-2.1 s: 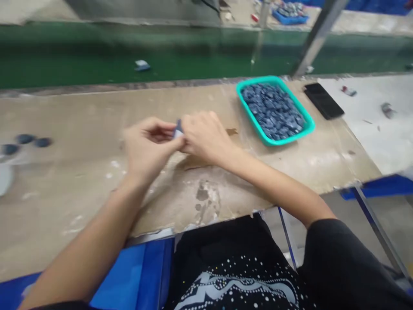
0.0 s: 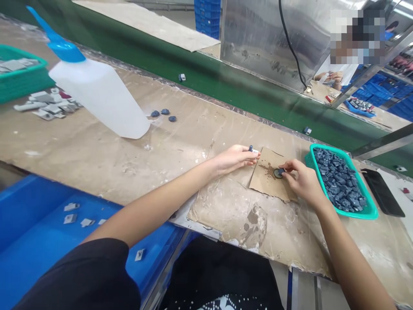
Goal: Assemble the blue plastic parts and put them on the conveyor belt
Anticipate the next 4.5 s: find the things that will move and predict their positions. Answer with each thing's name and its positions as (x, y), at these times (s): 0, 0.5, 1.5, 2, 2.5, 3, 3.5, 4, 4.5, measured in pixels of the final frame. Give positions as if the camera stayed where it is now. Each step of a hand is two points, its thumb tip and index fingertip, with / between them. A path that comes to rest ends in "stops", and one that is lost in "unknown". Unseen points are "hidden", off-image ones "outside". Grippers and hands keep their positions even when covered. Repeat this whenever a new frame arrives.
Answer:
blue and white plastic part: (251, 150) (261, 154) (344, 166) (276, 109) (282, 106) stops
blue and white plastic part: (183, 77) (183, 77) (183, 77) (183, 77) (247, 73) (287, 133) (275, 151) (283, 151) (286, 161)
small dark blue plastic cap: (281, 171) (287, 162) (297, 178) hidden hidden hidden hidden hidden hidden
small dark blue plastic cap: hidden hidden hidden hidden (326, 155) (279, 172) (292, 160) (289, 162) (283, 167)
left hand: (258, 156)/(260, 156) (264, 165)/(264, 156) (288, 182)/(302, 169) (271, 115)/(265, 111) (236, 86)/(235, 88) (270, 146)/(272, 140) (262, 165)/(270, 155) (275, 165)/(278, 154) (279, 174)/(279, 164)
right hand: (285, 173)/(283, 171) (291, 163)/(301, 161) (305, 174)/(291, 158) (334, 177)/(328, 177) (330, 156)/(326, 153) (284, 174)/(280, 172) (295, 163)/(302, 161) (291, 165)/(300, 161) (286, 169)/(300, 165)

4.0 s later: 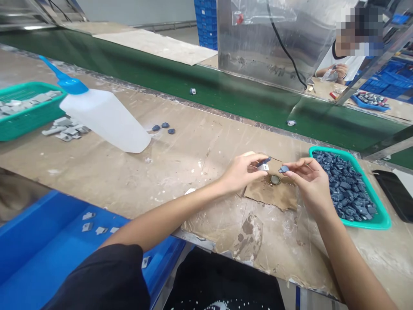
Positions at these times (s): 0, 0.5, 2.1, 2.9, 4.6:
blue and white plastic part: (264, 164) (268, 174) (276, 119) stops
blue and white plastic part: (193, 90) (193, 90) (237, 100) (261, 169) (291, 117)
blue and white plastic part: hidden hidden (168, 85) (168, 85) (202, 99)
small dark blue plastic cap: (283, 170) (275, 176) hidden hidden hidden
small dark blue plastic cap: hidden hidden (311, 164) (278, 171) hidden
left hand: (268, 174)/(271, 162) (272, 183)/(272, 172) (245, 99)/(242, 94) (266, 180)/(266, 168) (205, 101)/(206, 96)
right hand: (285, 173)/(295, 169) (277, 178)/(292, 174) (310, 167)/(308, 164) (280, 174)/(291, 171) (340, 179)/(339, 172)

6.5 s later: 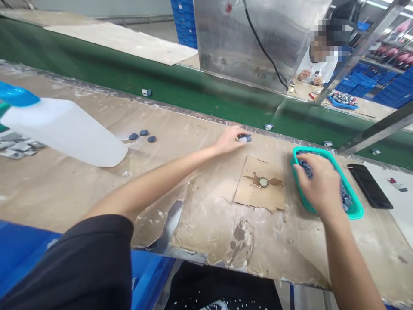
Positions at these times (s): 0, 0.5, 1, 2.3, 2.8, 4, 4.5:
blue and white plastic part: (244, 138) (335, 142) stops
blue and white plastic part: (146, 92) (146, 92) (172, 94) (259, 176) (265, 180) hidden (251, 121)
blue and white plastic part: hidden hidden hidden (106, 94) (106, 94) (106, 94) (189, 114)
small dark blue plastic cap: hidden hidden (288, 163) (270, 177) (269, 179) hidden hidden

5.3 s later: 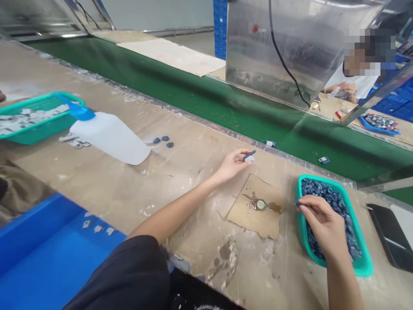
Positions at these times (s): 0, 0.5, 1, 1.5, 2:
blue and white plastic part: (250, 156) (251, 188) (270, 210) (268, 209) (264, 212)
small dark blue plastic cap: (297, 203) (263, 206) (263, 206) (277, 203) (274, 205)
left hand: (251, 164)/(250, 153) (257, 183)/(261, 172) (260, 187)/(260, 175) (264, 191)/(266, 178) (268, 208)/(272, 198)
right hand: (303, 208)/(300, 205) (268, 208)/(263, 205) (270, 210)/(262, 205) (277, 205)/(286, 202) (275, 209)/(291, 200)

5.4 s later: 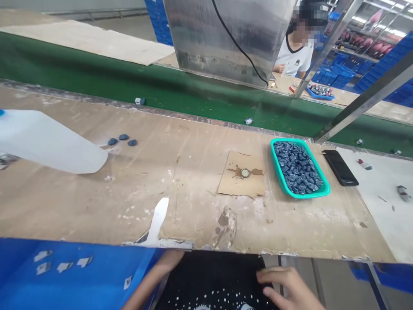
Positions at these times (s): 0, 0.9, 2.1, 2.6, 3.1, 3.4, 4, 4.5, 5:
blue and white plastic part: (139, 101) hidden (229, 168) (226, 170) (237, 177) (243, 144) (224, 115) stops
blue and white plastic part: hidden hidden (109, 102) (109, 102) (109, 102) (109, 102) (156, 100) (170, 99) (225, 133)
small dark blue plastic cap: hidden hidden (244, 165) (238, 171) (247, 186) hidden hidden hidden hidden
small dark blue plastic cap: hidden hidden hidden hidden hidden hidden hidden (289, 155) (244, 169)
left hand: (197, 247)/(199, 240) (166, 98)/(163, 98) (237, 175)/(238, 166) (237, 176)/(237, 167) (242, 189)/(249, 179) (238, 147)/(243, 142) unknown
right hand: (268, 286)/(262, 282) (288, 157)/(289, 153) (247, 167)/(257, 162) (239, 174)/(250, 171) (250, 182)/(239, 160) (272, 159)/(273, 142) (285, 163)/(286, 161) (291, 157)/(290, 155) (245, 169)/(247, 161)

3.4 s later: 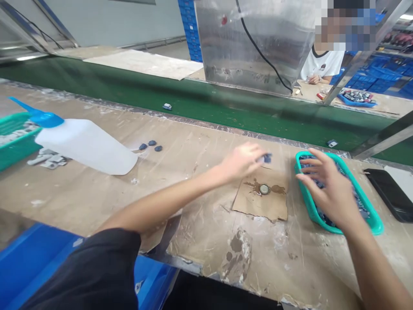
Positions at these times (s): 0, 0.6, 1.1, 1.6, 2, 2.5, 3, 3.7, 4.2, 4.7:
blue and white plastic part: (266, 158) (246, 124) stops
blue and white plastic part: (167, 106) (188, 108) (195, 109) (249, 145) (254, 170) (252, 160) (255, 166) (246, 160) (252, 168) (257, 178)
small dark blue plastic cap: hidden hidden (322, 173) (264, 186) (270, 179) (264, 167) (269, 174) (264, 188) (267, 181) (265, 180)
right hand: (301, 179)/(303, 157) (315, 182)/(316, 179) (324, 176)/(323, 173) (266, 186)/(269, 176) (268, 183)/(281, 166) (381, 165)/(314, 134) (309, 180)/(316, 144) (269, 188)/(263, 188) (270, 184)/(268, 181) (266, 179)/(280, 175)

